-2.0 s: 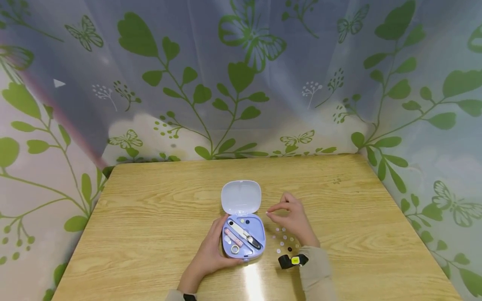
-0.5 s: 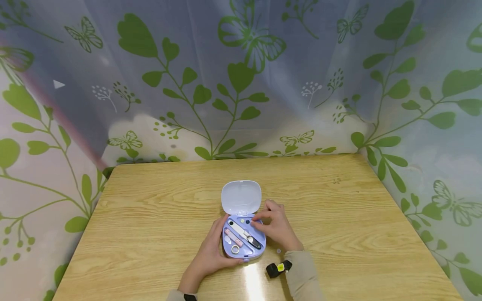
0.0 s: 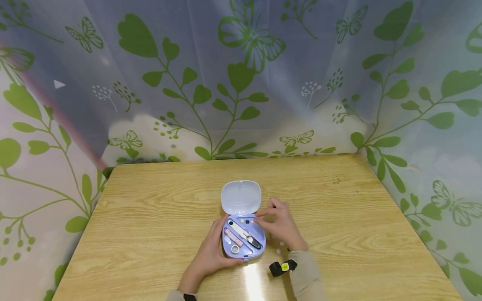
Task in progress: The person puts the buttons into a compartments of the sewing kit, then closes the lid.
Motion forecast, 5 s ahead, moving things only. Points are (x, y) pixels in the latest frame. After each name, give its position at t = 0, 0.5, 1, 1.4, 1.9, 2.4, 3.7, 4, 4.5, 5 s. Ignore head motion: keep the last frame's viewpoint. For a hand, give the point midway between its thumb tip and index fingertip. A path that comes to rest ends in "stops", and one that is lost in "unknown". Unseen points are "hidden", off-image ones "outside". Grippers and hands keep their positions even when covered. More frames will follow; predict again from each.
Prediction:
small white button: (283, 229) (283, 229) (283, 229) (283, 229) (284, 229) (283, 228) (283, 223) (280, 220) (271, 216) (261, 219)
right hand: (254, 216) (267, 213) (276, 215) (280, 220) (281, 225) (281, 226) (281, 222) (279, 218) (270, 214) (259, 217)

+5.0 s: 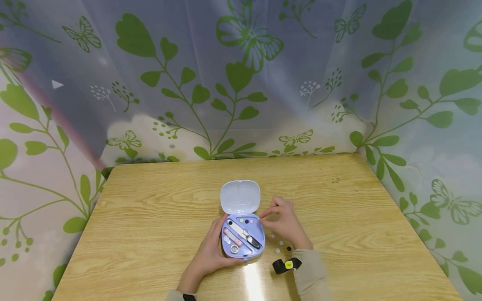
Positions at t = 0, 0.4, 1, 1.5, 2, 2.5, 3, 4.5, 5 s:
right hand: (258, 216) (255, 219) (254, 220) (256, 217) (265, 213) (274, 213) (276, 219) (275, 225) (275, 224)

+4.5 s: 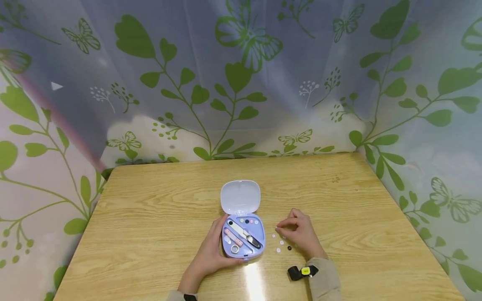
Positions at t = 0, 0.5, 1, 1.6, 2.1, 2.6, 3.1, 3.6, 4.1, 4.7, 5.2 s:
small pink button: (277, 228) (277, 228) (277, 226) (275, 219) (266, 215) (253, 216) (249, 223) stops
right hand: (275, 225) (275, 224) (276, 222) (274, 217) (265, 212) (254, 215) (250, 220) (248, 223) (248, 222) (256, 217) (267, 215)

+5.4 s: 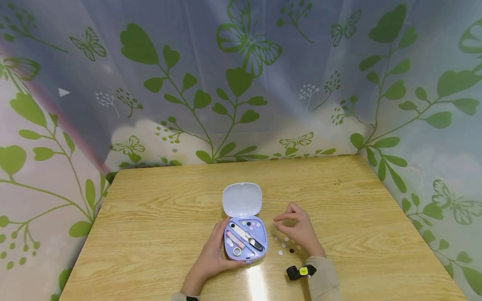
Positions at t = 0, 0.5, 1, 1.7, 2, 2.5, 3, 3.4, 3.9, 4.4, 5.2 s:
small pale pink button: (276, 238) (276, 238) (276, 238) (275, 237) (275, 237) (276, 235) (276, 232) (276, 226) (269, 221) (262, 220) (255, 224)
right hand: (273, 219) (276, 227) (274, 233) (274, 233) (274, 233) (274, 232) (276, 228) (274, 222) (268, 218) (261, 217) (256, 222)

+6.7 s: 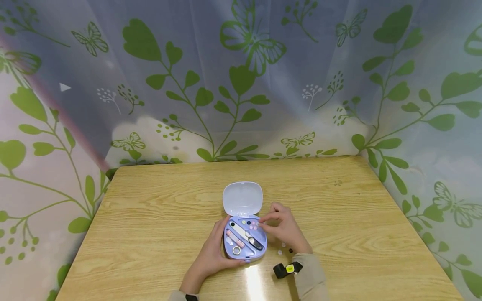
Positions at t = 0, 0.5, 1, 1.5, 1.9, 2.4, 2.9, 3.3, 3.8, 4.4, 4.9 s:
small white button: (286, 239) (286, 239) (286, 239) (286, 239) (286, 239) (286, 237) (285, 238) (286, 236) (285, 234) (283, 229) (277, 224)
right hand: (258, 221) (266, 218) (274, 221) (280, 227) (282, 233) (284, 234) (283, 234) (283, 233) (283, 232) (281, 226) (275, 222)

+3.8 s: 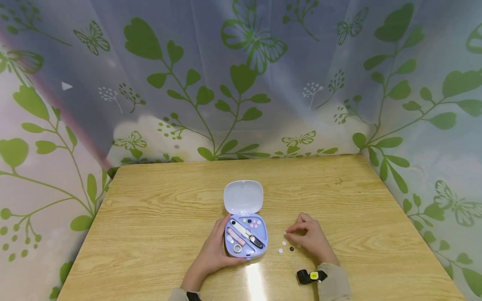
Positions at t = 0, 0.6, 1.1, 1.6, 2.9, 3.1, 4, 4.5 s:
small white button: (285, 232) (284, 227) (277, 223) (266, 222) (260, 225) stops
right hand: (283, 230) (282, 225) (276, 220) (267, 219) (259, 224) (259, 224) (263, 219) (275, 218)

